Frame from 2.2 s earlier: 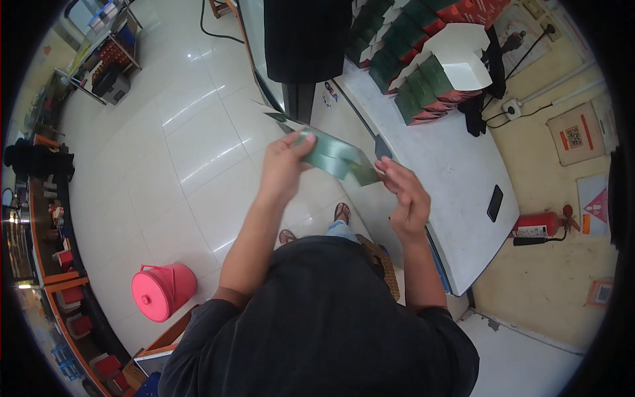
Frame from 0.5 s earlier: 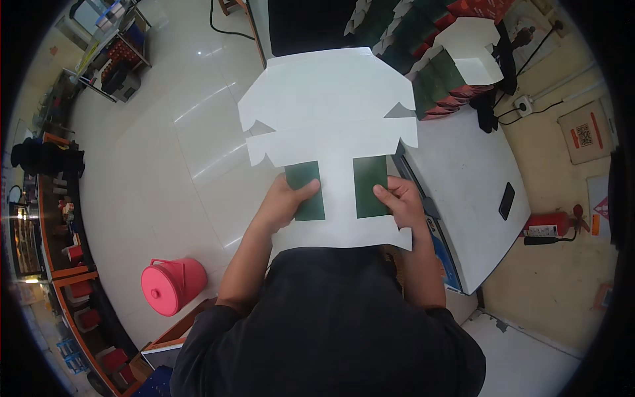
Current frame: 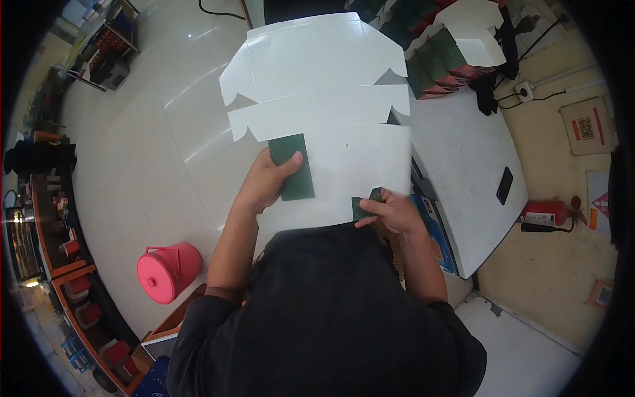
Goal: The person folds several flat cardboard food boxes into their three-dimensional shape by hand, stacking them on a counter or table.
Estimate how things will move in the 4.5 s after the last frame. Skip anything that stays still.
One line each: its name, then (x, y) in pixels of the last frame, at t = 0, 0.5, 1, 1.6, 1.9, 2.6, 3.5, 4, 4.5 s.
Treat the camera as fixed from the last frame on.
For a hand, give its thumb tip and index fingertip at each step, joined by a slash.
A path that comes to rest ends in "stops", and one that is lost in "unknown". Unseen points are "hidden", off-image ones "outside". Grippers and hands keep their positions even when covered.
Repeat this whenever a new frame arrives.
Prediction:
red and green cardboard food box: (327, 124) (335, 125) (352, 136) (336, 137) (338, 139) (321, 141) (334, 145) (333, 160) (323, 151)
left hand: (299, 152)/(302, 148) (291, 188)/(310, 179) (309, 202)/(311, 196) (288, 132)/(309, 116) (298, 154)/(315, 129) (272, 127)/(287, 133) (316, 157)/(321, 135) (325, 149)/(325, 139) (333, 164)/(330, 136)
right hand: (361, 201)/(354, 190) (363, 187)/(358, 175) (438, 139)/(398, 128) (379, 114)/(369, 132) (375, 113)/(372, 128) (408, 120)/(363, 121) (376, 193)/(366, 180) (353, 216)/(345, 187) (346, 183)/(347, 150)

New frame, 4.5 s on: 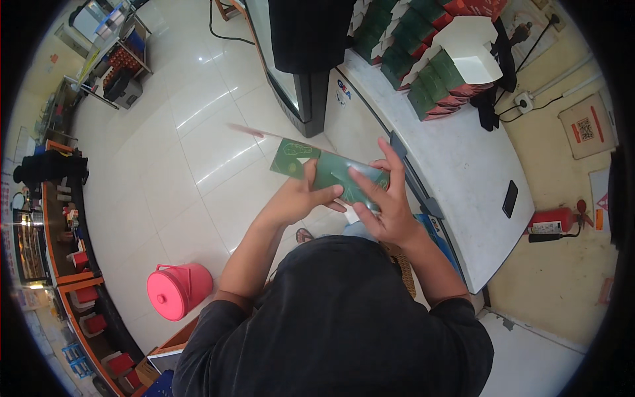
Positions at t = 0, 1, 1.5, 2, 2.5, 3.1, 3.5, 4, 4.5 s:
red and green cardboard food box: (332, 174) (321, 140) (328, 138) (342, 149) (336, 162) (307, 141) (351, 127) (361, 127) (358, 145)
left hand: (341, 186)/(338, 160) (321, 134)/(327, 123) (310, 120)/(315, 120) (333, 141)/(338, 138) (350, 156)/(350, 154) (363, 166)/(354, 159) (333, 168)/(323, 148) (290, 136)/(294, 126) (270, 126)/(303, 114)
right hand: (354, 203)/(354, 172) (329, 214)/(345, 148) (339, 217)/(365, 155) (366, 191)/(378, 159) (366, 192)/(378, 152) (363, 178)/(358, 123) (368, 177)/(421, 117) (352, 192)/(430, 148) (358, 196)/(424, 156)

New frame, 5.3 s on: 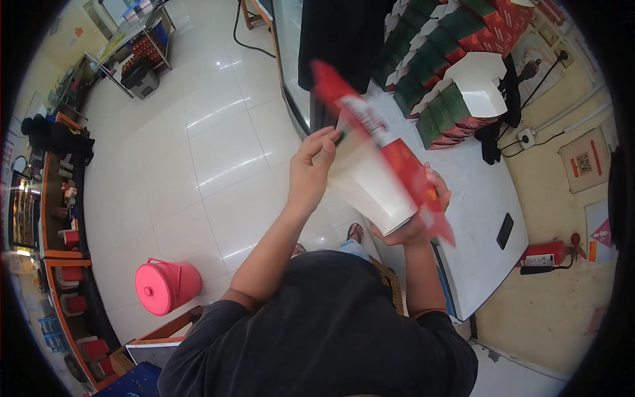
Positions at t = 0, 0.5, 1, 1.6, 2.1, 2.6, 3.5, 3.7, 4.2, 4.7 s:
red and green cardboard food box: (379, 164) (378, 170) (382, 175) (385, 168) (392, 166) (387, 167) (395, 170) (399, 167) (394, 172) (393, 167)
left hand: (330, 142)/(339, 136) (347, 149)/(350, 147) (357, 162)/(349, 147) (333, 144)/(332, 136) (345, 161)/(348, 151) (339, 135)/(331, 125) (348, 153)/(350, 142) (345, 138)/(343, 123) (350, 155)/(356, 142) (343, 141)/(339, 142)
right hand: (375, 214)/(426, 187) (377, 220)/(436, 199) (374, 224)/(433, 190) (376, 215)/(444, 194) (377, 221)/(452, 202) (388, 225)/(459, 206) (388, 220)/(452, 197) (391, 218)/(448, 199) (384, 223)/(452, 195) (372, 223)/(450, 193)

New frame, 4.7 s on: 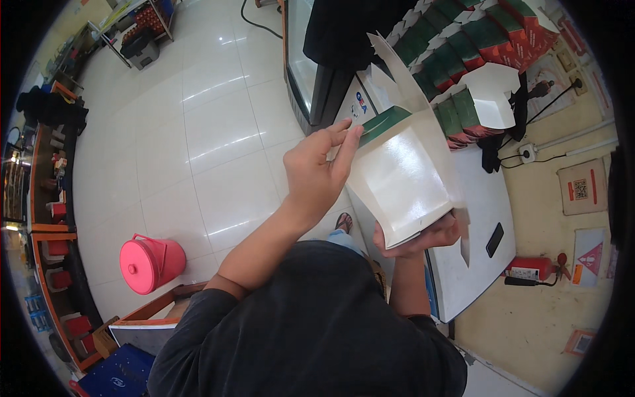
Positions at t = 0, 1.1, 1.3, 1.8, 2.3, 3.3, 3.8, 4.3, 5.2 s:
red and green cardboard food box: (405, 169) (394, 185) (409, 199) (399, 194) (392, 195) (390, 219) (388, 218) (384, 211) (389, 211)
left hand: (357, 134)/(352, 135) (326, 130)/(337, 124) (358, 150)/(372, 148) (372, 182)/(376, 165) (359, 187)/(384, 175) (361, 186)/(372, 168) (363, 186)/(373, 169) (373, 184)/(379, 166) (368, 160)/(369, 161)
right hand: (375, 222)/(458, 203) (483, 201)/(498, 174) (429, 196)/(440, 131) (394, 186)/(392, 144) (388, 184)/(392, 133) (399, 208)/(391, 175) (411, 231)/(387, 185) (393, 211)/(389, 186) (395, 207)/(400, 183)

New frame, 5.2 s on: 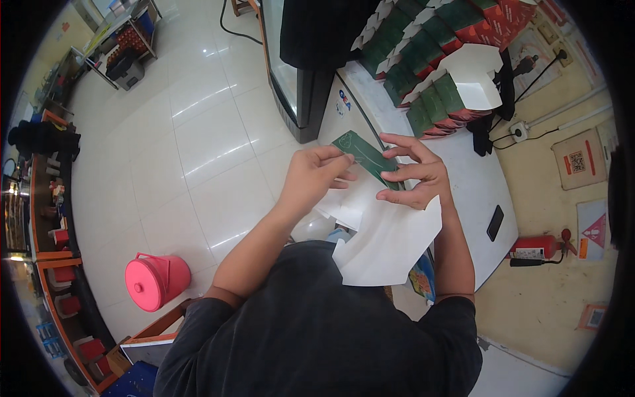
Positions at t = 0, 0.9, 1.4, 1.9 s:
red and green cardboard food box: (375, 206) (393, 181) (376, 197) (397, 209)
left hand: (349, 157)/(351, 158) (360, 155)/(365, 139) (348, 224)/(341, 135) (366, 220)/(365, 164)
right hand: (381, 201)/(382, 177) (403, 158)/(421, 118) (410, 185)/(408, 173) (411, 246)/(438, 185)

